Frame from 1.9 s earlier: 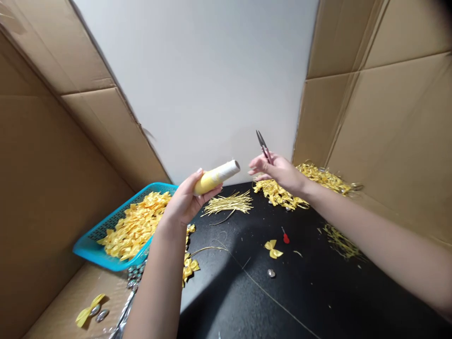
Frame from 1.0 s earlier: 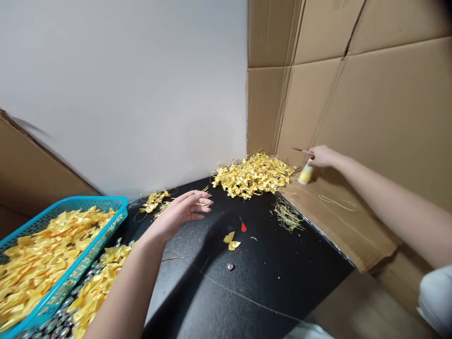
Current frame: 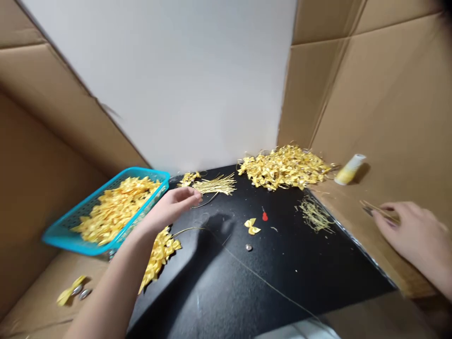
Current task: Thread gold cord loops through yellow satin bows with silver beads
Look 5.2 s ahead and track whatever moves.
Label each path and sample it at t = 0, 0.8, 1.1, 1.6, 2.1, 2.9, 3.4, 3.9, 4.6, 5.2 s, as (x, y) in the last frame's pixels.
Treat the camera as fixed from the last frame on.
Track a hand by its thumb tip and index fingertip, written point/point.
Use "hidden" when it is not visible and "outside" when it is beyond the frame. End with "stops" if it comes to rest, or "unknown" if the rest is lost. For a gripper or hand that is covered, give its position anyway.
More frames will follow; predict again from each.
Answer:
long thin yellow thread: (261, 279) (261, 279) (254, 276) (248, 280) (252, 266) (268, 234) (238, 244) (226, 310) (231, 316) (227, 246)
left hand: (204, 197)/(202, 199) (194, 237)/(197, 233) (185, 236)/(187, 240) (213, 208)/(213, 201) (235, 224)/(224, 243) (164, 215)/(155, 231) (90, 91)/(102, 96) outside/(40, 4) (76, 23)/(44, 18) (175, 126)/(179, 151)
right hand: (369, 212)/(375, 214) (209, 226)/(211, 224) (200, 219)/(204, 219) (206, 197)/(211, 202) (267, 178)/(274, 184) unknown

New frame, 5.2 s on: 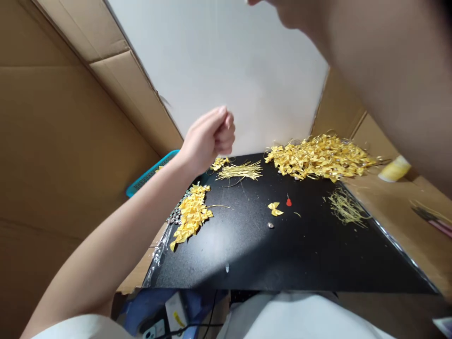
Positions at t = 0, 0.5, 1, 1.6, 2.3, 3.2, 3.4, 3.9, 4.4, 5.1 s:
long thin yellow thread: (258, 214) (255, 189) (257, 242) (249, 234) stops
left hand: (223, 109)/(226, 129) (200, 238)/(189, 258) unknown

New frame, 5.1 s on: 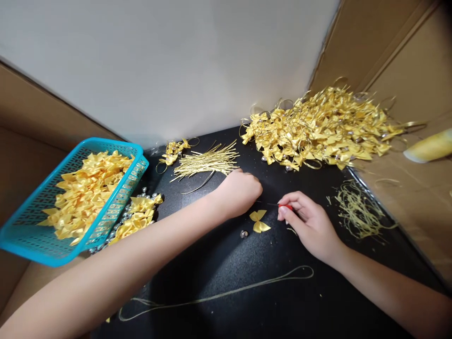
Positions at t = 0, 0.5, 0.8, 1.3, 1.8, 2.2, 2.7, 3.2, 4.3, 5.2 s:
left hand: (252, 194)/(249, 200) (253, 198)/(249, 200) (250, 202)/(251, 200) (254, 200)/(251, 205) (253, 201)/(250, 203) (251, 203)/(251, 207) (254, 203)/(252, 205) (246, 199)/(245, 196) (255, 189)/(249, 196) (256, 193)/(256, 182)

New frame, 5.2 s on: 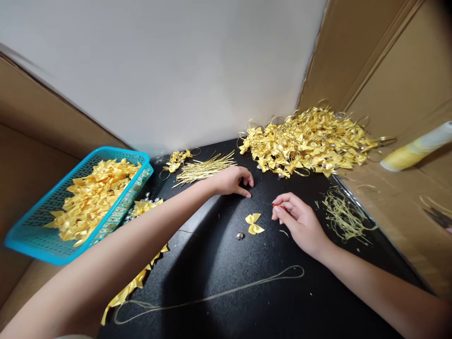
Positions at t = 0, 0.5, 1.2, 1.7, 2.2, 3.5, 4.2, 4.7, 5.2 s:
red needle threader: (279, 205) (279, 206) (270, 214) (266, 232) (272, 231) (266, 233) (264, 235) (258, 239) (277, 217)
sewing needle: hidden hidden (258, 224) (258, 238) (257, 235) (258, 235) (257, 237) hidden hidden
left hand: (251, 198)/(252, 188) (251, 199)/(251, 190) (259, 228)/(242, 222) (258, 242)/(242, 240) (256, 240)/(241, 239) (257, 239)/(241, 239) (257, 241)/(242, 241) (259, 245)/(241, 241) (272, 275)/(268, 270)
right hand: (274, 207)/(273, 207) (274, 207)/(274, 208) (269, 216)/(267, 216) (261, 234)/(264, 239) (263, 235)/(266, 239) (264, 235)/(265, 239) (261, 236)/(263, 241) (256, 240)/(253, 236) (276, 220)/(274, 217)

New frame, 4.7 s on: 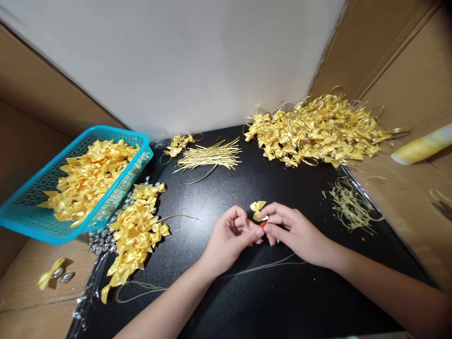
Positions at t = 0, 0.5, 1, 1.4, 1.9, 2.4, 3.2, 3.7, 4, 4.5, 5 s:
long thin yellow thread: (232, 275) (232, 275) (190, 293) (239, 295) (160, 314) (169, 309) stops
red needle threader: (263, 225) (288, 203) (296, 194) (292, 195) hidden hidden hidden hidden hidden hidden hidden
left hand: (267, 231)/(246, 227) (278, 260)/(274, 255) (299, 253)/(298, 261) (278, 229)/(273, 234) (258, 223)/(254, 217) (255, 227)/(254, 220) (254, 232)/(255, 225) stops
right hand: (262, 226)/(258, 222) (288, 205)/(283, 203) (295, 193)/(290, 191) (293, 194)/(288, 194) (274, 221)/(271, 222) (272, 227)/(269, 228) stops

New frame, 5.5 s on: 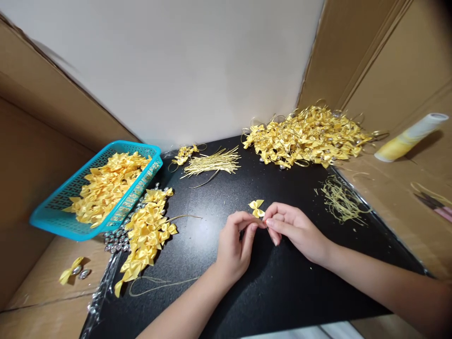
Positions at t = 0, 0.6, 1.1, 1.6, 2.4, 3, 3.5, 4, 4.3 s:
long thin yellow thread: (184, 282) (186, 280) (187, 279) (187, 279) (187, 279) (187, 279) (187, 281) (179, 279) (271, 196)
left hand: (253, 226)/(253, 221) (254, 229)/(254, 222) (254, 228)/(255, 222) (254, 229)/(254, 222) (254, 228)/(254, 222) (253, 228)/(254, 222) (256, 225)/(261, 223) (256, 224)/(260, 227) (249, 216)/(250, 220)
right hand: (265, 219)/(267, 224) (268, 220)/(268, 225) (268, 219)/(268, 223) (267, 219)/(267, 224) (267, 219)/(267, 224) (266, 219)/(266, 224) (264, 220)/(268, 225) (271, 204)/(272, 209) (286, 186)/(286, 191)

